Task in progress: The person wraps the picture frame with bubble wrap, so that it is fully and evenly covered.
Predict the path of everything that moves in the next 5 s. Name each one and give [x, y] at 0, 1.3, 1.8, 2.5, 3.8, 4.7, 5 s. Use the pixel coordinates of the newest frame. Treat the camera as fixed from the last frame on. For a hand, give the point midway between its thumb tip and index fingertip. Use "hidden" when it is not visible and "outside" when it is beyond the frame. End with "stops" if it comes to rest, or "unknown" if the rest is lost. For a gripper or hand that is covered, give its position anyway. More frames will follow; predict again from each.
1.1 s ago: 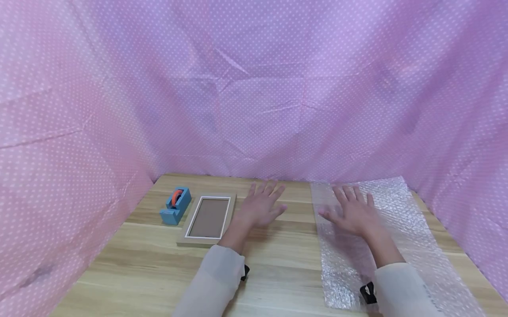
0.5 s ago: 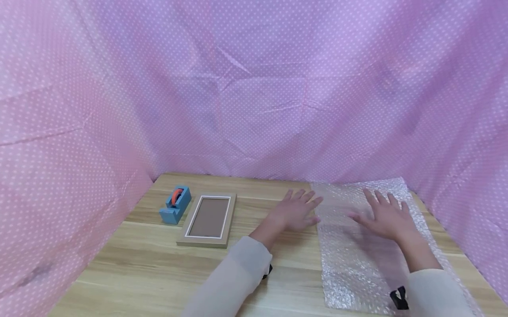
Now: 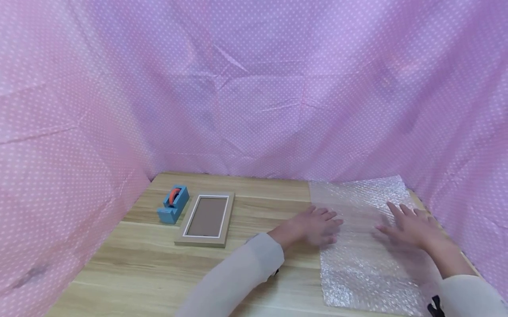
clear bubble wrap sheet: [376, 239] [361, 238] [349, 236] [330, 237] [317, 233] stops
left hand: [341, 233] [330, 245] [320, 247] [304, 250] [292, 247] [278, 238] [276, 242]
right hand: [386, 215] [375, 230] [364, 229] [346, 228] [328, 224] [339, 228] [336, 226]

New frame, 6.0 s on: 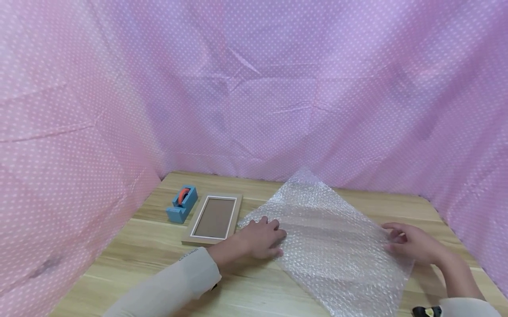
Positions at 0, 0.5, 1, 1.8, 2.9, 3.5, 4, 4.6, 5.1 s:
wooden picture frame: [214, 218] [214, 218] [214, 218] [214, 218] [215, 218] [216, 218] [217, 218] [228, 212] [247, 204]
left hand: [283, 248] [283, 247] [267, 217] [222, 194] [222, 194] [223, 189] [224, 186] [231, 178] [250, 170]
right hand: [385, 239] [394, 244] stops

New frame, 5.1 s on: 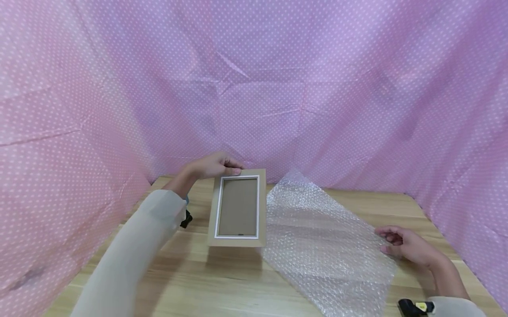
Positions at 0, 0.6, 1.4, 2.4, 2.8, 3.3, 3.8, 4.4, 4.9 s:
wooden picture frame: [238, 207] [274, 209] [320, 221] [324, 241] [324, 243] [323, 251] stops
left hand: [240, 172] [278, 173] [319, 186] [323, 207] [325, 212] [315, 224] [303, 231] [303, 233] [304, 228]

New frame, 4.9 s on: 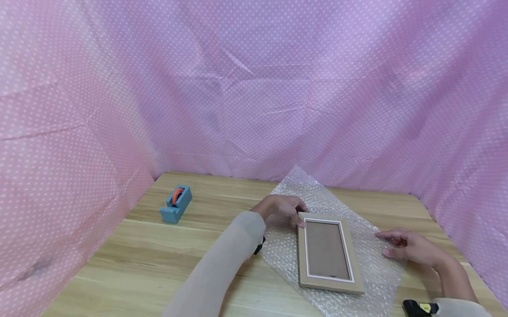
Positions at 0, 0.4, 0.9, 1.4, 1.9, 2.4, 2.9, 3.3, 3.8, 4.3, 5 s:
wooden picture frame: [327, 250] [327, 249] [330, 246] [337, 238] [335, 242] [328, 244] stops
left hand: [307, 226] [308, 224] [313, 216] [319, 209] [319, 215] [314, 216] [310, 226] stops
right hand: [383, 246] [383, 247] [383, 246] [382, 245] [383, 245] [383, 246] [383, 246] [383, 246] [388, 244] [394, 242] [338, 224]

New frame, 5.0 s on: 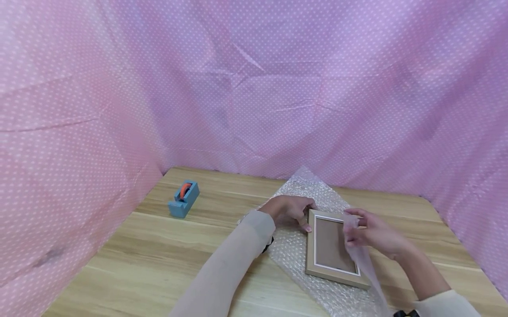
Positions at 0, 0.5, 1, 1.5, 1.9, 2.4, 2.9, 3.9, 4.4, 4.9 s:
clear bubble wrap sheet: [319, 240] [318, 240] [318, 240] [318, 240] [318, 241] [317, 240] [317, 240] [333, 246] stops
left hand: [314, 225] [314, 226] [319, 224] [319, 225] [319, 226] [294, 213] [247, 222] [333, 213] [354, 241] [357, 253]
right hand: [345, 224] [331, 230] [329, 231] [343, 250] [352, 263] [352, 262] [351, 262] [352, 263] [353, 261] [357, 250]

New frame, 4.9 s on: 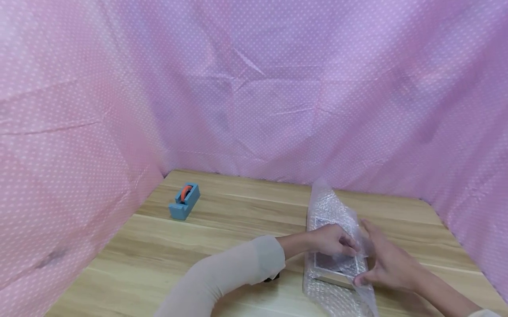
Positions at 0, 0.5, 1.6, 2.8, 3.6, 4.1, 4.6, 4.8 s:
clear bubble wrap sheet: [334, 249] [334, 248] [319, 245] [303, 240] stops
wooden picture frame: [335, 248] [335, 248] [319, 242] [302, 238] stops
left hand: [357, 256] [339, 236] [312, 226] [282, 200] [284, 206] stops
right hand: [357, 253] [352, 263] [334, 260] [315, 254] [313, 254] [314, 241] [319, 208] [316, 212]

